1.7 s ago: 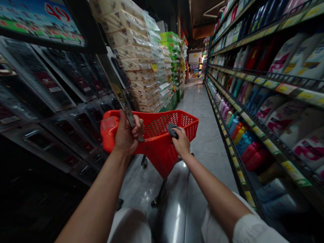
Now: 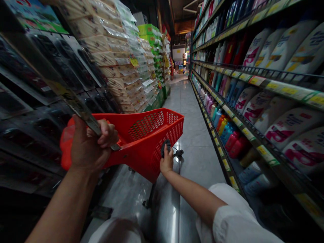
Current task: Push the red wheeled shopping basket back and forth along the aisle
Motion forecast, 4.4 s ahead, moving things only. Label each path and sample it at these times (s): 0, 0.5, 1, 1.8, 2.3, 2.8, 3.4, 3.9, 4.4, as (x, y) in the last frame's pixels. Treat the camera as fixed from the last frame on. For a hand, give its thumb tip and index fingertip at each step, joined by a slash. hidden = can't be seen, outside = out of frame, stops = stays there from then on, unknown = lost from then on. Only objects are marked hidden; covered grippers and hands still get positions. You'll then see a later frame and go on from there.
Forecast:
red wheeled shopping basket: (144, 143) (141, 141) (135, 146) (137, 143) (137, 145) (139, 144) (147, 143) (148, 140) (146, 140)
dark gray cleaning cloth: (166, 147) (178, 134) (157, 159) (154, 137) (140, 148) (149, 153) (159, 165) hidden hidden
left hand: (77, 114)/(106, 137) (72, 114)/(107, 136) (78, 110)/(105, 135) (105, 108)/(132, 126) (105, 111)/(135, 129) (106, 108)/(137, 124) (116, 107)/(142, 122) (124, 104)/(147, 122) (125, 103)/(149, 122)
right hand: (164, 159)/(165, 144) (175, 140)/(180, 131) (155, 154)/(157, 141) (152, 145)/(152, 133) (144, 160)/(139, 142) (147, 169)/(149, 152) (152, 176)/(161, 160) unknown

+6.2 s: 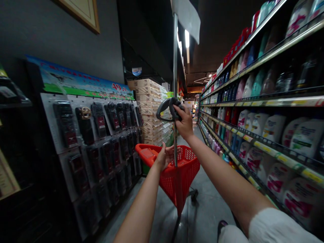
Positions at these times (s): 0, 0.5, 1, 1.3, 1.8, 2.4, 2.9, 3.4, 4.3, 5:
red wheeled shopping basket: (175, 172) (173, 173) (171, 171) (172, 166) (174, 166) (176, 164) (180, 166) (178, 167) (171, 168) (169, 167)
dark gray cleaning cloth: (175, 109) (175, 131) (182, 160) (174, 171) (182, 172) (180, 168) (191, 166) (194, 171) (192, 162) (200, 155)
left hand: (164, 143)/(178, 146) (163, 142)/(178, 147) (159, 149)/(159, 153) (157, 155)/(159, 156) (159, 155)/(160, 152) (168, 156)/(167, 153) (174, 157)/(173, 156) (162, 154)/(161, 152) (169, 155)/(169, 159) (169, 155)/(169, 158)
right hand: (175, 118)/(168, 106) (179, 142)/(172, 134) (185, 172)/(178, 161) (176, 183)/(172, 168) (178, 184)/(179, 168) (185, 178)/(177, 166) (193, 176)/(188, 167) (194, 183)/(192, 166) (195, 173)/(190, 157) (200, 164)/(198, 152)

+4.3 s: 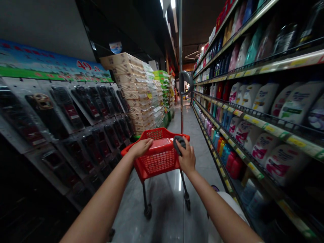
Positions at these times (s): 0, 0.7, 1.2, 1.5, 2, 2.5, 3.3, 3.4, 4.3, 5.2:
red wheeled shopping basket: (158, 152) (156, 152) (154, 153) (158, 154) (157, 152) (156, 154) (156, 155) (156, 155) (159, 154) (164, 165)
dark gray cleaning cloth: (179, 144) (188, 135) (159, 150) (187, 135) (179, 141) (162, 149) (161, 142) (157, 144) (165, 150) (206, 139)
left hand: (154, 140)/(155, 143) (154, 140)/(155, 143) (152, 136)/(155, 142) (153, 138)/(155, 143) (155, 139)/(156, 144) (145, 145)/(142, 155) (149, 146)/(148, 155) (149, 146)/(148, 155) unknown
right hand: (183, 154)/(177, 139) (188, 145)/(186, 133) (166, 160)/(157, 146) (192, 141)/(184, 135) (181, 152)/(177, 137) (162, 161)/(161, 143) (154, 144)/(158, 144) (150, 147)/(154, 147) (167, 157)/(161, 151) (212, 147)/(202, 138)

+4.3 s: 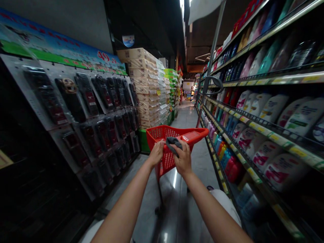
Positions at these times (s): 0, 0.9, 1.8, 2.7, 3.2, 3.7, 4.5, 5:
red wheeled shopping basket: (168, 147) (170, 158) (169, 179) (174, 188) (174, 185) (171, 174) (170, 171) (173, 174)
dark gray cleaning cloth: (174, 144) (212, 139) (186, 136) (189, 140) (186, 140) (195, 120) (164, 125) (176, 131)
right hand: (175, 151)/(170, 145) (217, 147)/(208, 138) (189, 138)/(184, 134) (185, 140)/(183, 140) (185, 144)/(181, 140) (195, 127)/(192, 121) (162, 128)/(158, 127) unknown

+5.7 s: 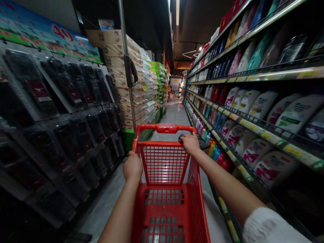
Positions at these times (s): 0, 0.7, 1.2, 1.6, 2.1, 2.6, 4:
dark gray cleaning cloth: (186, 140) (179, 141) (158, 134) (144, 129) (142, 137) (156, 127) (181, 142)
right hand: (184, 141)/(181, 139) (182, 145)/(174, 142) unknown

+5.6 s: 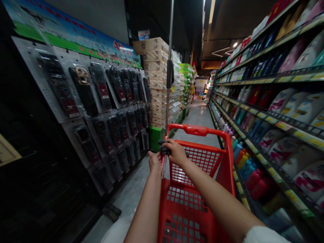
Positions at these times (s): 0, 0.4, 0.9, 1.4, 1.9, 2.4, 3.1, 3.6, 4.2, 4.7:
red wheeled shopping basket: (191, 190) (191, 198) (188, 194) (190, 190) (187, 189) (190, 187) (190, 187) (188, 186) (190, 192) (188, 188)
dark gray cleaning cloth: (165, 147) (165, 161) (174, 148) (166, 164) (198, 151) (171, 150) (177, 159) (203, 175) (176, 158) (185, 187)
left hand: (150, 152)/(163, 151) (147, 148)/(165, 152) (152, 149)/(163, 151) (159, 151)/(163, 152) (163, 154)/(161, 151) stops
right hand: (169, 155)/(161, 149) (167, 174)/(159, 166) (171, 155)/(172, 146) (164, 171)/(165, 162) (193, 159)/(198, 152) (169, 154)/(166, 149) (176, 162)/(171, 158) (199, 182)/(203, 173) (173, 161)/(168, 159) (183, 186)/(179, 185)

